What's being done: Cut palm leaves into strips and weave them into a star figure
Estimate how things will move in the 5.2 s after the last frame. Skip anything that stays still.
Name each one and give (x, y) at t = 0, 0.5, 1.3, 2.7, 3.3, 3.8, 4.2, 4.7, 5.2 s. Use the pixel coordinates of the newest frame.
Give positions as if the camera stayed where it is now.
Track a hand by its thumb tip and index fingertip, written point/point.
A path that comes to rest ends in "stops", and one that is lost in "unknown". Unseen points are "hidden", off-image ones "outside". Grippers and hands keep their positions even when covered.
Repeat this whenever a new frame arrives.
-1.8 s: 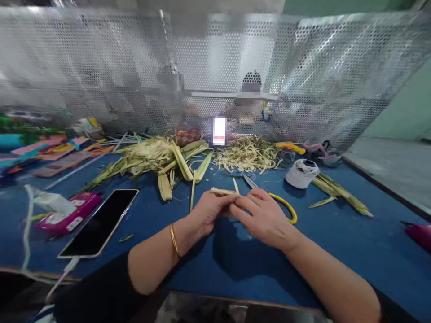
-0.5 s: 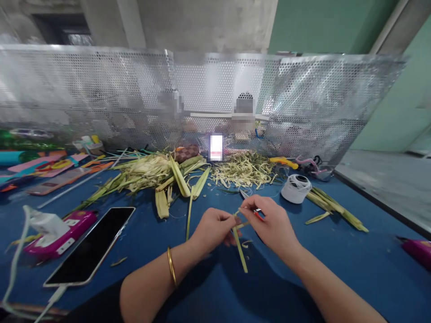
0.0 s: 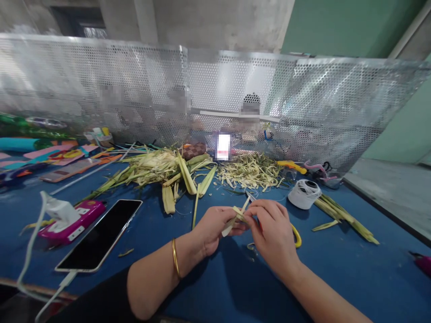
small woven palm leaf cross: (238, 215) (237, 215) (243, 217) (247, 215) (245, 214) (243, 210) (244, 213) (244, 213) (246, 221)
left hand: (244, 215)/(248, 216) (244, 214)/(247, 211) (250, 220)/(250, 214) (253, 218)/(253, 220) (250, 220)/(248, 214) (244, 211)/(243, 209) (248, 214)/(248, 212) (246, 216)/(246, 212) (248, 221)/(250, 221)
right hand: (249, 214)/(245, 217) (246, 216)/(244, 220) (249, 211)/(250, 220) (251, 209)/(256, 219) (248, 210)/(254, 221) (249, 216)/(249, 216) (251, 208)/(249, 212) (249, 213)/(247, 214) (249, 218)/(248, 210)

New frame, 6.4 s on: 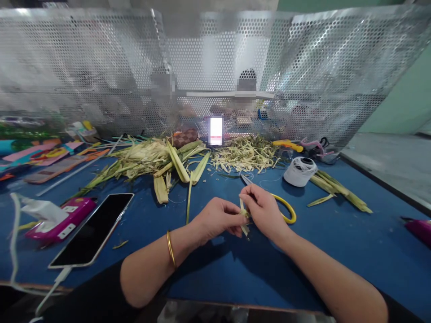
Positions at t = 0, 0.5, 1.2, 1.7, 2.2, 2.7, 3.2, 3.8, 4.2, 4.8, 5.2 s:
small woven palm leaf cross: (244, 216) (239, 209) (233, 197) (233, 202) (238, 208) (241, 209) (244, 217) (231, 192) (232, 195) (235, 208) (237, 208)
left hand: (252, 222)/(248, 227) (244, 210)/(242, 216) (240, 204)/(238, 207) (245, 198)/(239, 204) (247, 197)/(242, 210) (250, 214)/(243, 217) (252, 221)/(246, 230) (240, 196)/(239, 195) (241, 200)/(237, 200) (247, 202)/(243, 208) (250, 207)/(246, 212)
right hand: (242, 195)/(243, 201) (244, 195)/(245, 202) (231, 222)/(226, 214) (229, 228)/(223, 227) (238, 191)/(243, 202) (241, 195)/(240, 196) (238, 197)/(241, 203) (235, 212)/(226, 210) (231, 222)/(226, 226) (239, 196)/(243, 203) (241, 196)/(245, 203)

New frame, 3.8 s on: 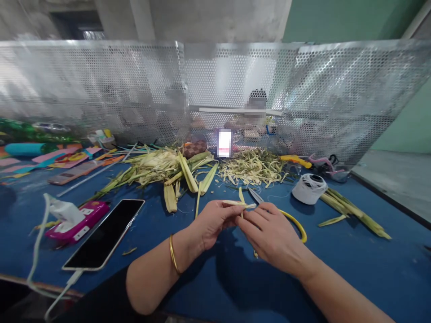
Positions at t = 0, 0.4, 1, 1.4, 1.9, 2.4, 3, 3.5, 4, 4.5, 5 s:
small woven palm leaf cross: (241, 205) (243, 208) (245, 221) (247, 222) (248, 219) (245, 218) (251, 227) (249, 210) (271, 196) (266, 188) (267, 189)
left hand: (251, 209)/(249, 209) (252, 214)/(247, 214) (258, 216)/(253, 222) (261, 222)/(256, 227) (257, 212)/(254, 224) (257, 217)/(250, 224) (263, 229)/(261, 241) (256, 199)/(257, 216) (281, 195)/(275, 203) (276, 196)/(273, 194) (279, 193)/(273, 195)
right hand: (245, 226)/(236, 223) (241, 236)/(235, 240) (249, 209)/(253, 217) (251, 209)/(255, 217) (257, 199)/(253, 207) (249, 215)/(253, 221) (247, 213)/(255, 224) (263, 195)/(256, 202) (273, 184)/(279, 194) (272, 215)/(258, 208) (270, 207)/(264, 201)

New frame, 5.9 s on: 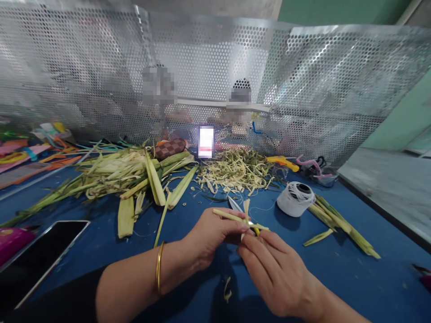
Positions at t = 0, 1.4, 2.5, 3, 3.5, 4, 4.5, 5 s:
small woven palm leaf cross: (244, 221) (242, 215) (251, 242) (255, 243) (237, 227) (215, 225) (210, 222) (204, 243)
short tapered palm leaf piece: (319, 237) (319, 237) (319, 237) (319, 237) (319, 237) (314, 238) (311, 231) (225, 217)
left hand: (254, 229)/(250, 221) (252, 220)/(246, 218) (253, 245)/(257, 244) (265, 247)/(252, 255) (237, 229)/(235, 228) (217, 228)/(216, 215) (209, 231)/(202, 212) (220, 219)/(217, 231)
right hand: (255, 268)/(236, 252) (249, 229)/(252, 245) (262, 213)/(257, 215) (253, 219)/(250, 226) (257, 242)/(257, 250) (334, 240)/(322, 239) (338, 238)/(329, 242) (236, 239)/(233, 244)

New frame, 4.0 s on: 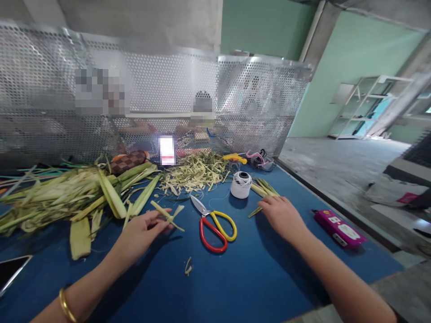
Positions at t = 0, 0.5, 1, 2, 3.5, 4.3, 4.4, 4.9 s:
small woven palm leaf cross: (169, 218) (166, 218) (147, 227) stops
short tapered palm leaf piece: (256, 211) (256, 208) (174, 213) (172, 221) (187, 229) (187, 236) (183, 231) (186, 232)
left hand: (173, 221)/(175, 213) (166, 226)/(163, 214) (166, 211)/(168, 221) (179, 222)/(182, 219) (183, 235)/(185, 235) (194, 240)/(187, 247) (191, 236)/(185, 241) (192, 234)/(191, 237)
right hand: (264, 208)/(259, 210) (269, 206)/(266, 211) (185, 224)/(185, 229) (186, 225)/(191, 233) (193, 221)/(196, 224) (186, 229)/(188, 231) (190, 215)/(190, 223) (184, 231)/(194, 234)

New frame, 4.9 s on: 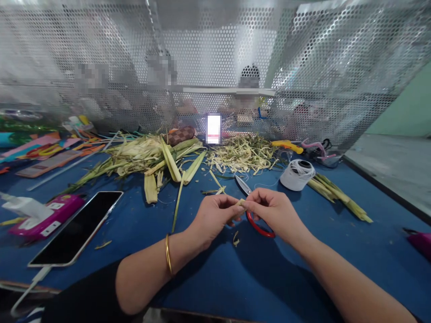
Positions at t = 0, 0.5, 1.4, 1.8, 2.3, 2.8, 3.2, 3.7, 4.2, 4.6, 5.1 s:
short tapered palm leaf piece: (241, 204) (233, 193) (218, 184) (217, 187) (218, 186) (224, 199) (235, 208) (240, 204) (244, 199) (249, 199) (248, 191)
red and yellow scissors: (255, 208) (255, 203) (257, 205) (258, 205) (258, 204) (259, 204) (264, 210) stops
left hand: (250, 207)/(245, 210) (237, 197)/(235, 199) (220, 178)/(221, 183) (223, 178)/(223, 183) (223, 179)/(223, 181) (231, 186)/(227, 186) (240, 196)/(233, 197) (242, 200)/(238, 203) (234, 196)/(230, 201) (244, 207)/(242, 211) (237, 197)/(234, 202)
right hand: (239, 203)/(247, 209) (266, 214)/(258, 200) (248, 217)/(244, 191) (246, 216)/(242, 194) (247, 209)/(244, 195) (262, 207)/(256, 197) (238, 202)/(231, 203) (243, 203)/(242, 207) (257, 197)/(256, 198) (257, 186)/(262, 191) (265, 184)/(268, 190)

